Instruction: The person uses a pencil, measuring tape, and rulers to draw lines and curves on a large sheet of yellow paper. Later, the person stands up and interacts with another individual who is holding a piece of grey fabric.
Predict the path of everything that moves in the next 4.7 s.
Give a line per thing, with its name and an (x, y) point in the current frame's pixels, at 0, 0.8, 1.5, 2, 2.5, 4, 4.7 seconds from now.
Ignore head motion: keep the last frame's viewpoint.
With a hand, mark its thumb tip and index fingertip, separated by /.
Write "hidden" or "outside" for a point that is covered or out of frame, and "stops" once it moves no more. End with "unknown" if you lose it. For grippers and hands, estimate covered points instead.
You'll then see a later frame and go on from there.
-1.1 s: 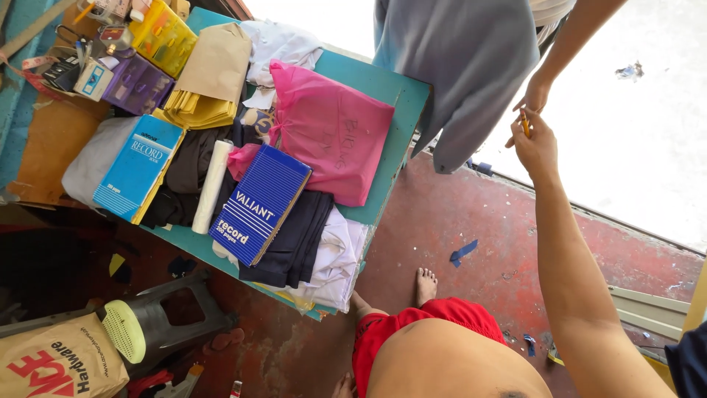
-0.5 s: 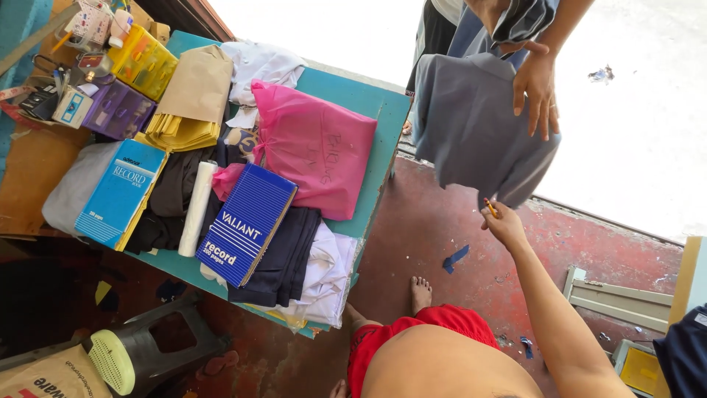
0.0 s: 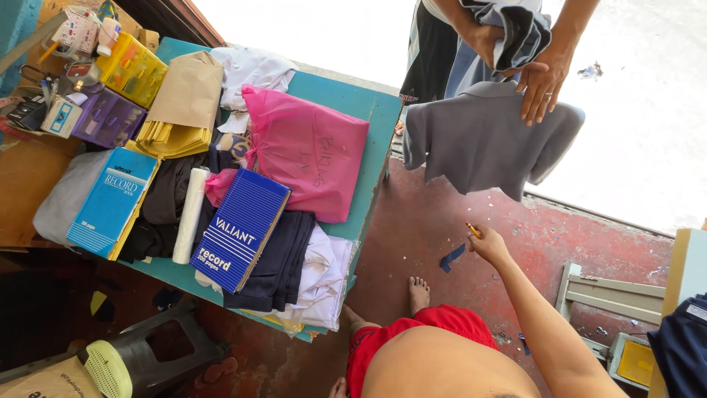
yellow pencil: (473, 230) (475, 255) (498, 283) (591, 173) outside (587, 214) (580, 159)
grey suit jacket: (489, 138) (489, 138) (489, 138) (489, 138) (489, 138) (575, 122) (607, 118)
right hand: (469, 233)/(469, 228) (472, 260)/(472, 261) (492, 289)/(493, 288) (583, 170)/(565, 154) outside/(697, 100) (577, 227)/(570, 204) (564, 169)/(559, 172)

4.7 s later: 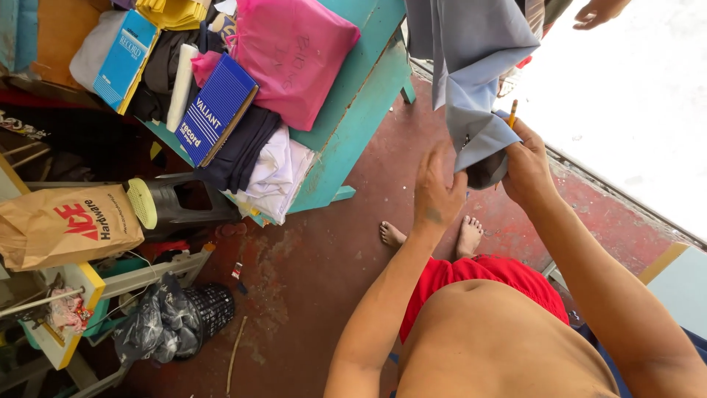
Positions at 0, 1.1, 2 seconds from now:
yellow pencil: (511, 115) (501, 201) (477, 208)
grey suit jacket: (473, 61) (456, 71) outside
left hand: (460, 169)/(451, 140) (449, 150)/(460, 169) (441, 145)/(456, 153)
right hand: (490, 123)/(486, 125) (493, 202)/(489, 168) (468, 214)/(473, 168)

